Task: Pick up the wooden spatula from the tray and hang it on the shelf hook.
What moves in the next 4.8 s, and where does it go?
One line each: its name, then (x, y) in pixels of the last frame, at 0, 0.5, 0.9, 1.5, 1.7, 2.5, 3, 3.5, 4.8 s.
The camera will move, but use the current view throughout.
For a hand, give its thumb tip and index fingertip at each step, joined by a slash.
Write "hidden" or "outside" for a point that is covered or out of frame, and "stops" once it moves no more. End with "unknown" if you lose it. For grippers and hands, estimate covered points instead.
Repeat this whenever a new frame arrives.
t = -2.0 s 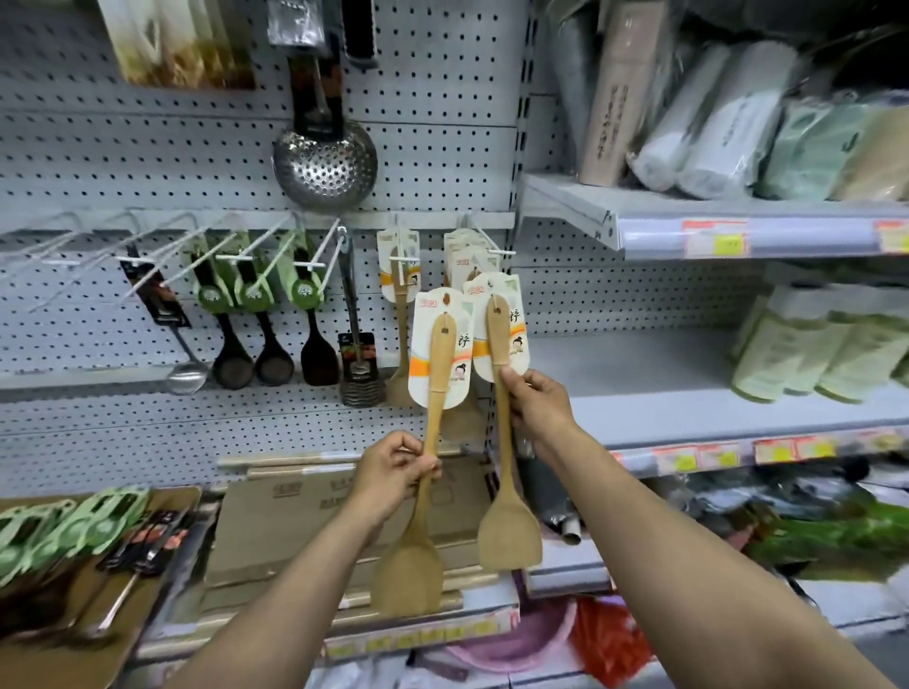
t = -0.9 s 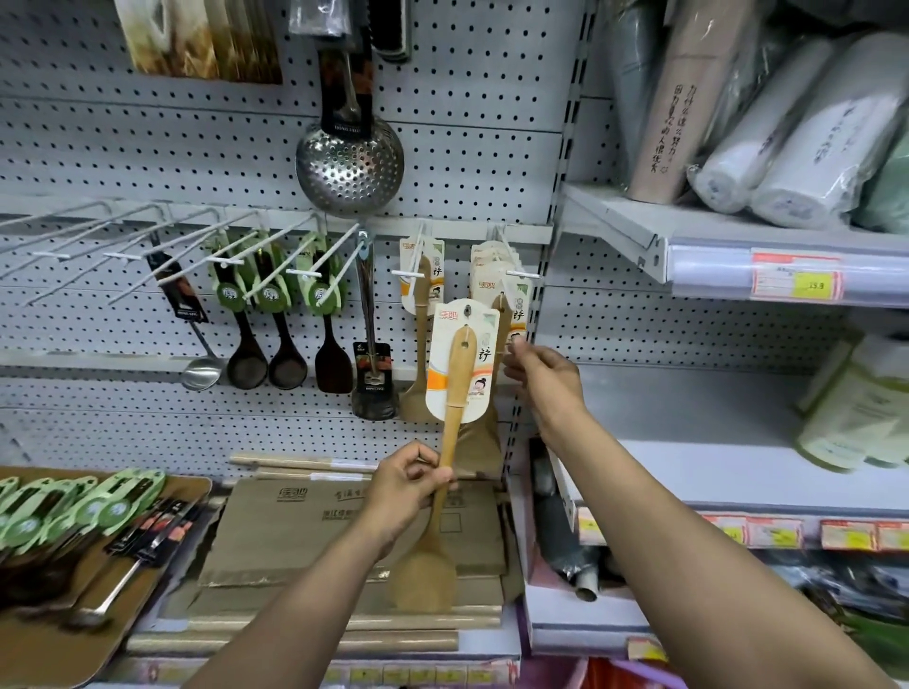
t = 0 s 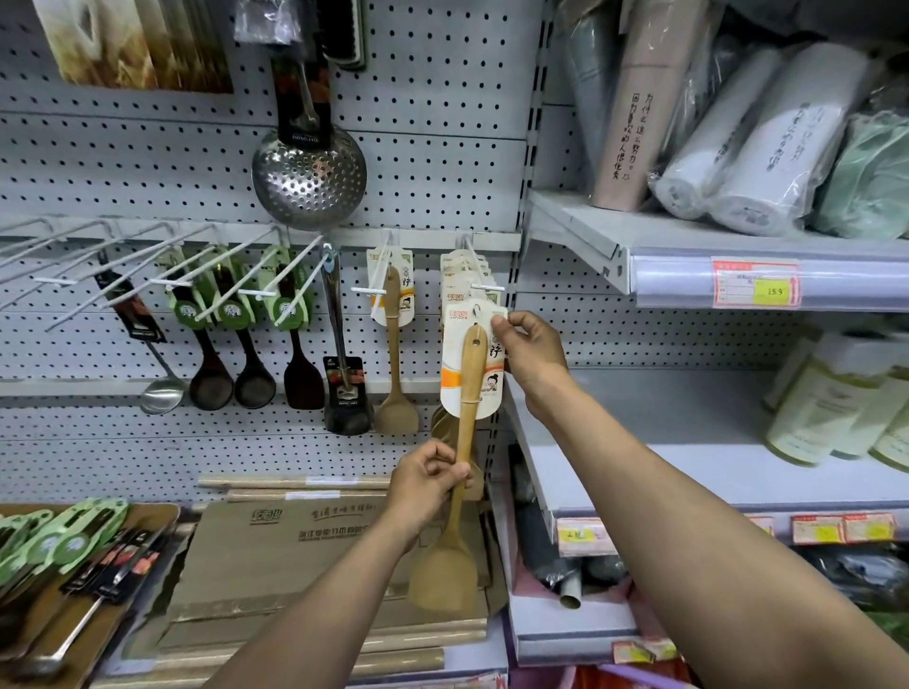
wooden spatula with card label: (460, 457) (457, 414) (460, 398) (459, 399) (459, 399) (459, 399) hidden hidden hidden
left hand: (464, 467)/(457, 467) (465, 437)/(457, 435) (469, 425)/(461, 425) (441, 430)/(431, 402) (406, 466)/(396, 407) outside unknown
right hand: (493, 318)/(493, 326) (489, 303)/(486, 306) (491, 307)/(488, 307) (496, 372)/(507, 363) (482, 422)/(487, 384) outside unknown

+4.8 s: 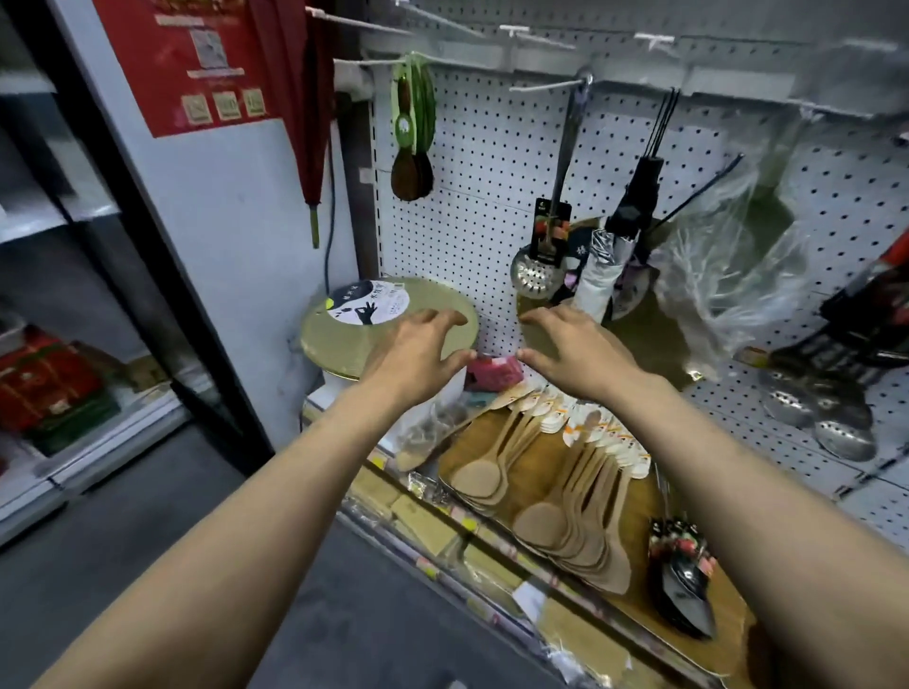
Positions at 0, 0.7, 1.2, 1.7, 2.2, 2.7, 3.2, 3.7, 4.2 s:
wooden spatula with card label: (462, 423) (459, 408) (465, 429) (473, 422) (477, 442) (626, 560) outside outside hidden
wooden spatula with card label: hidden (501, 451) (501, 451) (517, 451) (529, 471) (718, 638) outside hidden hidden
left hand: (473, 350)/(462, 319) (470, 403)/(468, 403) (470, 417)/(467, 419) (475, 417)/(470, 418) (484, 433)/(474, 433) (637, 565)/(623, 563) outside unknown
right hand: (515, 353)/(522, 319) (509, 419)/(521, 423) (491, 435)/(528, 435) (512, 438)/(517, 440) (519, 461)/(525, 462) (704, 642)/(716, 639) outside unknown

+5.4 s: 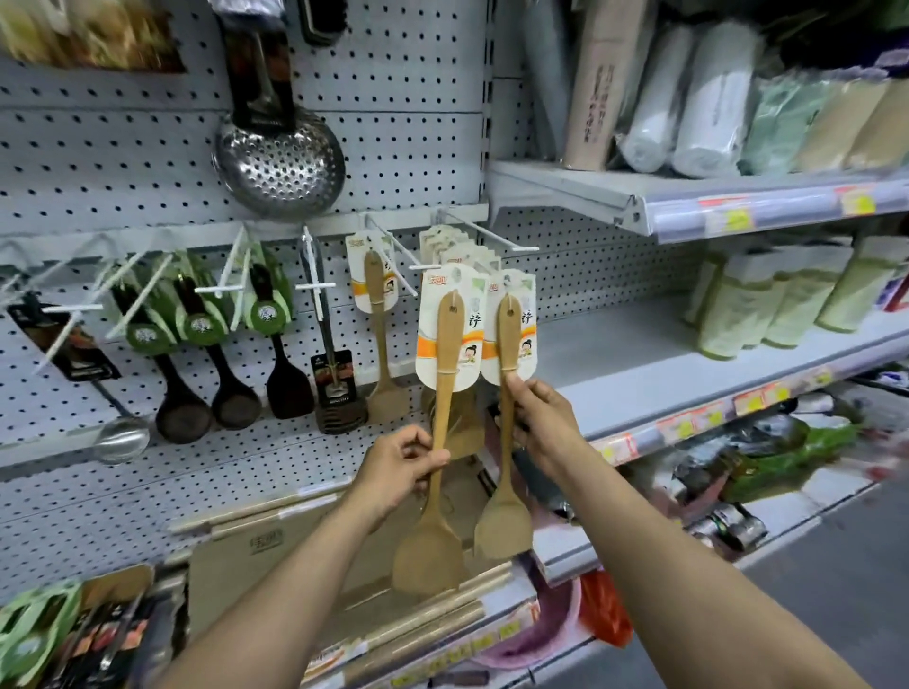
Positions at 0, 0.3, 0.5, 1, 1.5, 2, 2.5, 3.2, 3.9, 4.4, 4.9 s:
wooden spatula with card label: (440, 430) (444, 422) (449, 425) (516, 438) (517, 425) (509, 407) (488, 383) (485, 367) (484, 370) (500, 384) (500, 384)
wooden spatula with card label: (506, 415) (506, 401) (498, 389) hidden hidden hidden hidden hidden hidden hidden hidden
left hand: (447, 454)/(433, 458) (455, 444)/(443, 449) (463, 445)/(448, 450) (523, 459)/(509, 464) (523, 446)/(512, 450) (513, 428)/(506, 434) (491, 396)/(483, 400) (486, 387)/(481, 389) (491, 392)/(467, 376) (448, 467)/(400, 413) unknown
right hand: (506, 377)/(508, 396) (497, 360)/(500, 376) (489, 354)/(488, 367) (525, 291)/(525, 303) (519, 292)/(530, 296) (514, 291)/(521, 294) (498, 272)/(494, 280) (495, 274)/(493, 280) (509, 305)/(508, 303) (515, 384)/(491, 334) outside

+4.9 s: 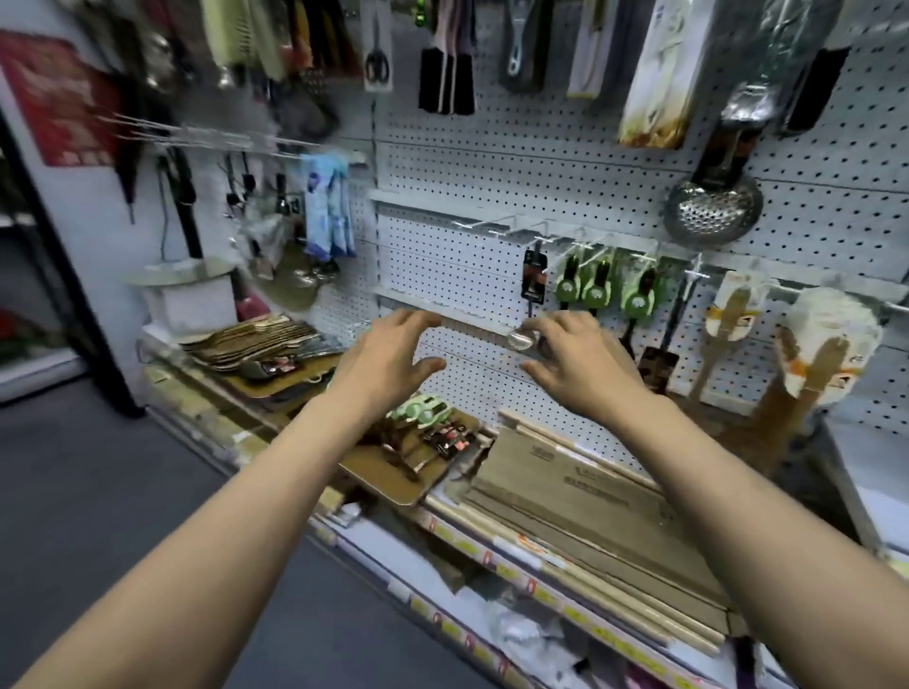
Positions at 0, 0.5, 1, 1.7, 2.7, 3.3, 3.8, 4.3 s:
wooden spatula with card label: hidden hidden hidden (158, 267) (230, 338) (207, 331) (202, 320) (193, 325)
wooden spatula with card label: hidden hidden hidden hidden (232, 328) (234, 338) (218, 332) (209, 325)
left hand: (446, 364)/(439, 321) (197, 322)/(196, 285) (147, 255)/(144, 238) (156, 247)/(155, 239) (224, 330)/(225, 333) (198, 327)/(193, 325) (193, 317)/(188, 314) (186, 319)/(188, 318)
right hand: (517, 363)/(523, 323) (256, 319)/(263, 288) (180, 257)/(192, 242) (183, 248)/(195, 242) (227, 323)/(233, 330) (233, 332)/(236, 338) (216, 328)/(222, 332) (207, 324)/(212, 323)

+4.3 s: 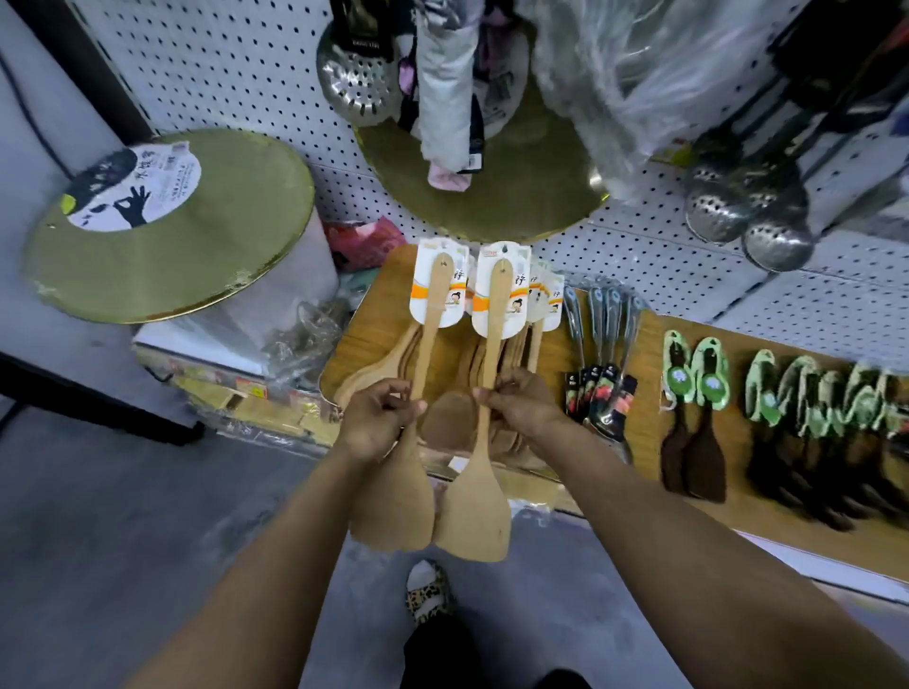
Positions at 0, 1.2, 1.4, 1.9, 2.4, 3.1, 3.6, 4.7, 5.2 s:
wooden spatula with card label: (419, 395) outside outside outside outside outside outside outside outside
wooden spatula with card label: (487, 401) outside hidden outside outside outside hidden hidden hidden
left hand: (426, 406)/(418, 394) outside outside outside outside outside outside outside outside

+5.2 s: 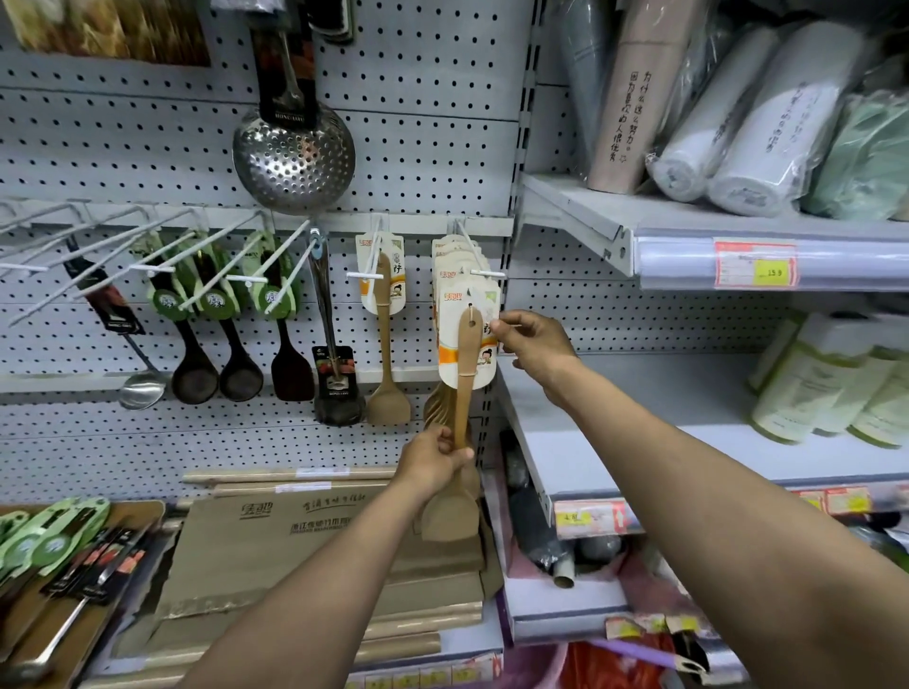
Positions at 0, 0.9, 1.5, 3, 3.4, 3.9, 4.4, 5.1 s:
wooden spatula with card label: (460, 412) (465, 386) (465, 386) hidden hidden hidden hidden hidden
left hand: (472, 450)/(459, 437) (172, 493)/(159, 407) unknown
right hand: (492, 321)/(491, 322) (295, 462)/(302, 388) outside outside outside outside outside outside

